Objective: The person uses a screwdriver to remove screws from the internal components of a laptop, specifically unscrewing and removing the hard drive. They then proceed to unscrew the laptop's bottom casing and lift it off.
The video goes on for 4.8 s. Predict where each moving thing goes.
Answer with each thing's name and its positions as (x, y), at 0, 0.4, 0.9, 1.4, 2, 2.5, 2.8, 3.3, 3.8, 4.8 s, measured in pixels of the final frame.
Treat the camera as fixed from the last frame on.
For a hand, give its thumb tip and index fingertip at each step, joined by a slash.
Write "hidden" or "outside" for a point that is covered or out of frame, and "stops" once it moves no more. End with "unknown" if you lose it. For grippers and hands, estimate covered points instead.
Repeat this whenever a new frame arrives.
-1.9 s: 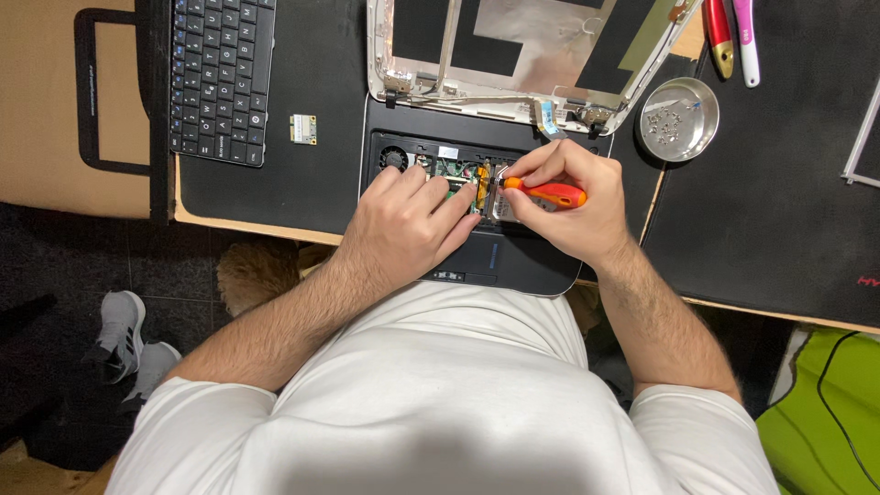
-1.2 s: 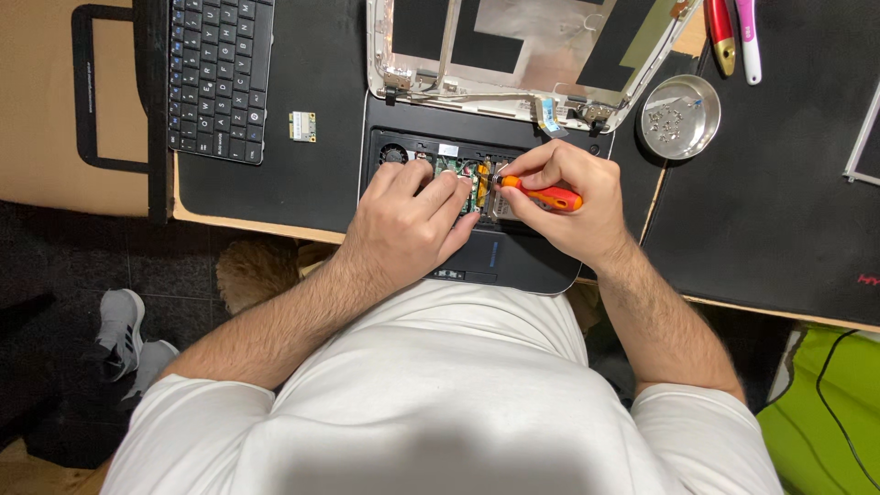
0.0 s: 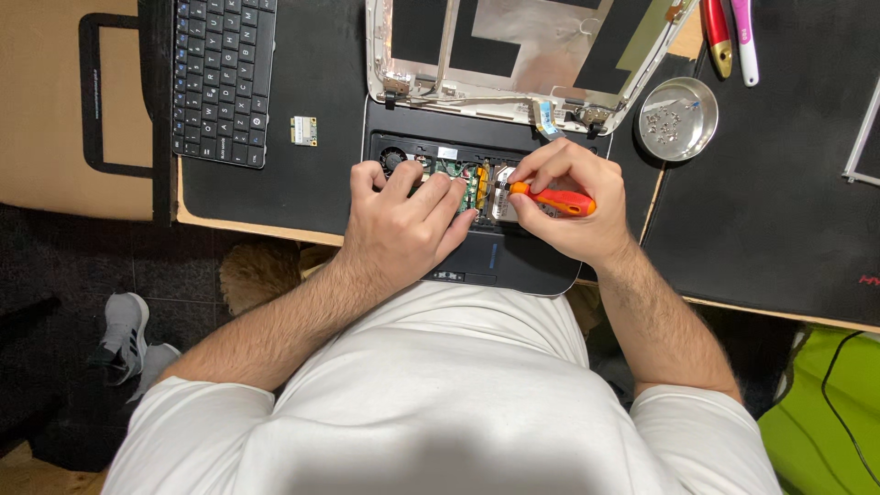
red and orange screwdriver: (554, 198) (575, 192) (486, 184) (475, 180) (478, 176) (579, 165) (609, 162) (656, 155) (685, 148) (536, 156)
left hand: (471, 208)/(462, 185) (470, 206)/(460, 185) (467, 203)/(457, 189) (469, 204)/(454, 194) (471, 206)/(458, 190) (470, 209)/(459, 188) (480, 220)/(472, 189) (478, 215)/(476, 193) (480, 190)/(468, 193) (454, 180)/(453, 177)
right hand: (510, 195)/(529, 191) (523, 183)/(544, 183) (493, 194)/(490, 166) (488, 192)/(488, 168) (487, 178)/(494, 166) (557, 177)/(544, 182) (572, 158)/(574, 161) (633, 140)/(666, 121) (665, 130)/(687, 124) (507, 152)/(528, 147)

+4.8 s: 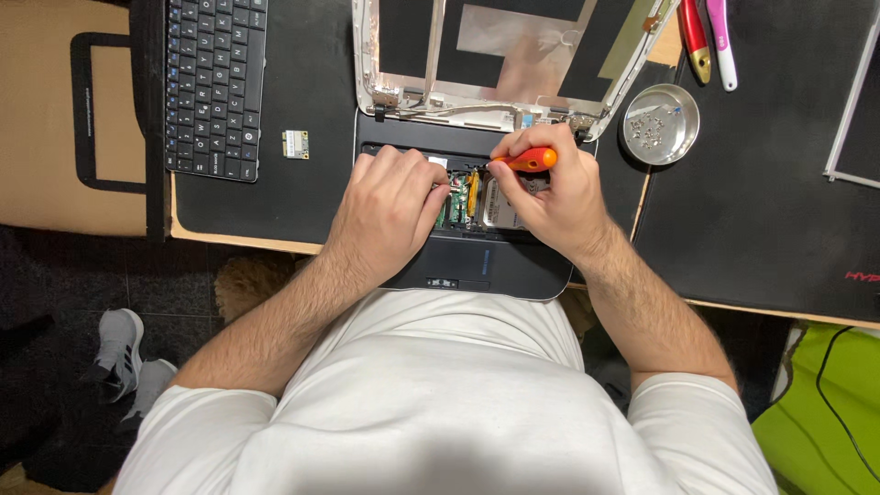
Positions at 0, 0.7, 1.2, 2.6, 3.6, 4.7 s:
red and orange screwdriver: (524, 161) (526, 162) (531, 161) (682, 141) (783, 135) (571, 207)
right hand: (495, 158)/(516, 152) (495, 159)/(518, 153) (498, 159)/(522, 153) (675, 123)/(696, 124) (799, 120)/(794, 124) (559, 211)/(573, 208)

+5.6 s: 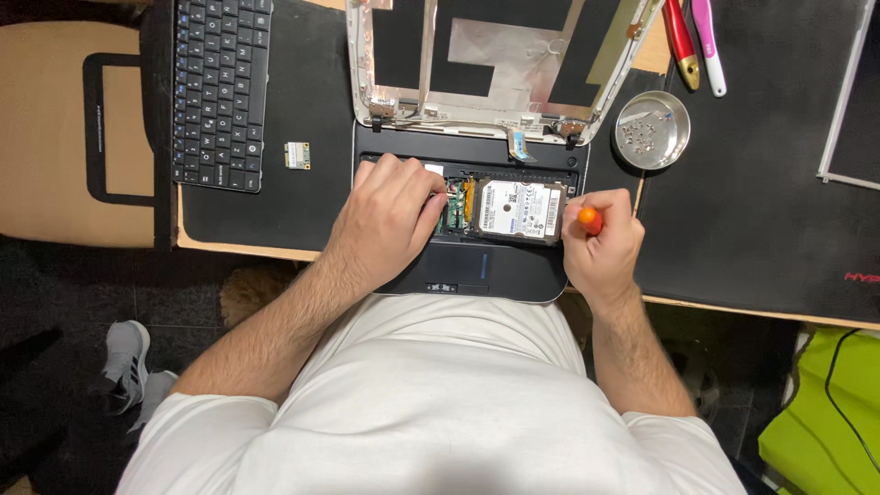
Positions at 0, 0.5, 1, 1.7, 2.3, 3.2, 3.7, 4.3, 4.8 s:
red and orange screwdriver: (588, 219) (600, 209) (633, 222) (437, 225) (395, 216) (292, 184) (368, 212) (597, 247) (628, 234)
hard drive in caddy: (518, 209) (527, 211) (545, 234) (390, 210) (366, 199) (285, 170) (302, 142) stops
small wireless card: (297, 155) (297, 155) (297, 155) (297, 155) (297, 155) (212, 129) (284, 168) (293, 157) (301, 148)
left hand: (442, 195)/(443, 192) (442, 195)/(442, 193) (440, 206)/(448, 205) (383, 236)/(382, 236) (297, 243)/(353, 213) (216, 146)/(177, 120) (290, 187)/(265, 151) (327, 215)/(304, 158) (329, 194)/(312, 162)
right hand: (578, 201)/(581, 213) (565, 201)/(564, 194) (588, 214)/(609, 180) (389, 264)/(443, 211) (376, 250)/(408, 206) (320, 219)/(309, 149) (364, 204)/(383, 192) (561, 222)/(587, 254) (608, 207)/(613, 207)

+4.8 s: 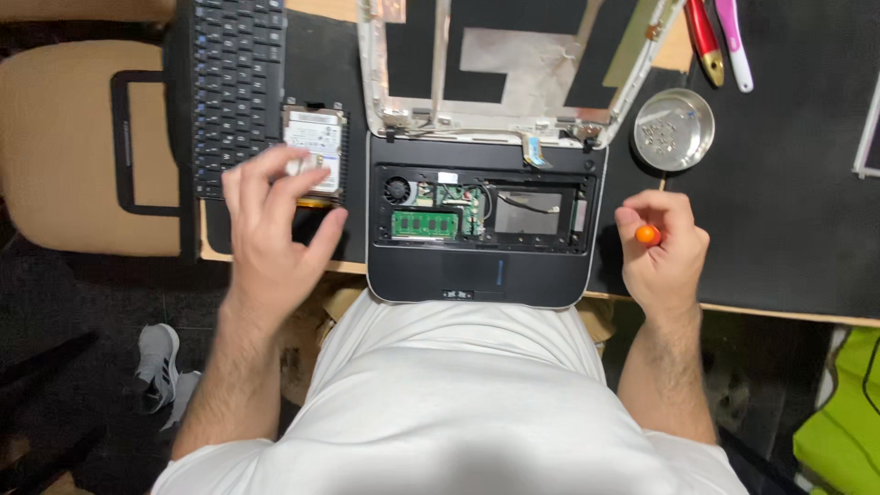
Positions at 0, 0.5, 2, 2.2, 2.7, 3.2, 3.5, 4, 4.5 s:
red and orange screwdriver: (648, 235) (654, 216) (684, 194) (695, 192) (685, 163) (712, 170) (721, 168) (705, 172) (697, 136)
round metal dish of screws: (674, 129) (674, 129) (674, 129) (674, 129) (677, 119) (706, 128) (721, 127) (739, 126) (739, 126)
left hand: (339, 204)/(321, 173) (362, 216)/(381, 208) (431, 281)/(404, 231) (446, 286)/(439, 240) (485, 295)/(477, 239) (482, 292)/(467, 227) (478, 290)/(462, 227) (477, 280)/(460, 228) (509, 265)/(490, 228)
right hand: (626, 207)/(632, 207) (623, 203)/(636, 207) (676, 195)/(642, 206) (687, 195)/(653, 204) (640, 152)/(668, 157) (675, 156)/(691, 166) (687, 154)/(703, 160) (701, 153)/(682, 160) (659, 123)/(712, 119)

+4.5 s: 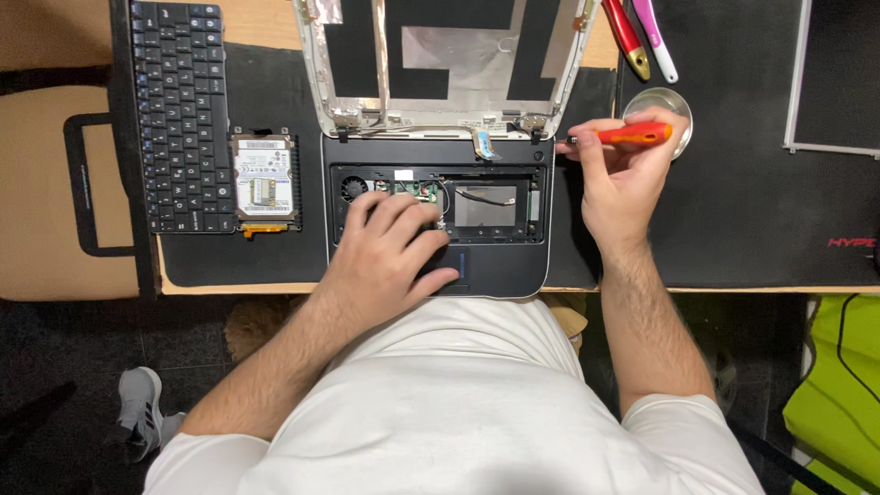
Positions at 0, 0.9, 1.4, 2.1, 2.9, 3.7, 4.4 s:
red and orange screwdriver: (622, 136) (617, 146) (614, 151) (618, 148) (602, 148) (599, 141) (609, 132)
left hand: (463, 274)/(442, 240) (457, 308)/(455, 241) (460, 309)/(451, 244) (460, 308)/(450, 246) (460, 306)/(452, 245) stops
right hand: (586, 127)/(631, 119) (585, 137)/(622, 132) (575, 143)/(614, 139) (582, 138)/(620, 136) (565, 143)/(605, 139) (558, 145)/(588, 138) (575, 131)/(608, 126)

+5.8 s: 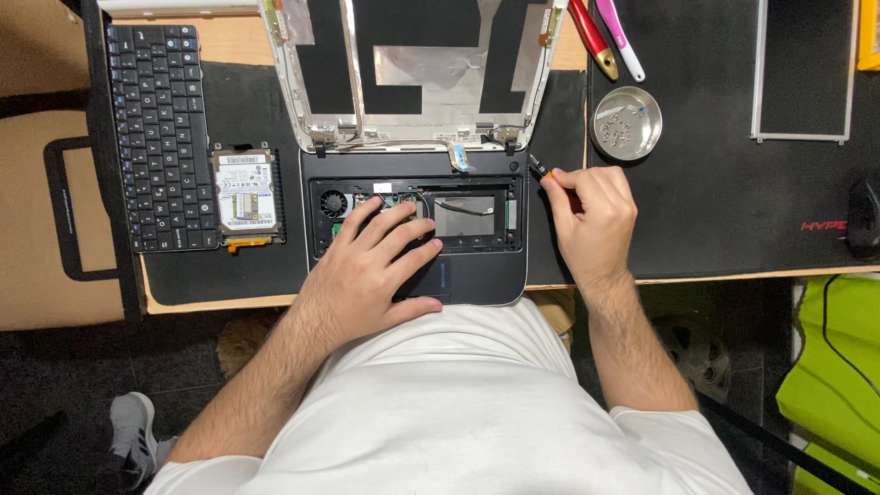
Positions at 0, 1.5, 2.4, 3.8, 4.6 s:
red and orange screwdriver: (558, 184) (593, 202) (604, 190) (582, 208) (578, 211)
left hand: (447, 308)/(439, 247) (444, 298)/(431, 232) (414, 302)/(393, 236) stops
right hand: (548, 175)/(554, 178) (561, 203)/(608, 193) (580, 189)/(604, 171) (555, 202)/(573, 198) (557, 210)/(569, 203)

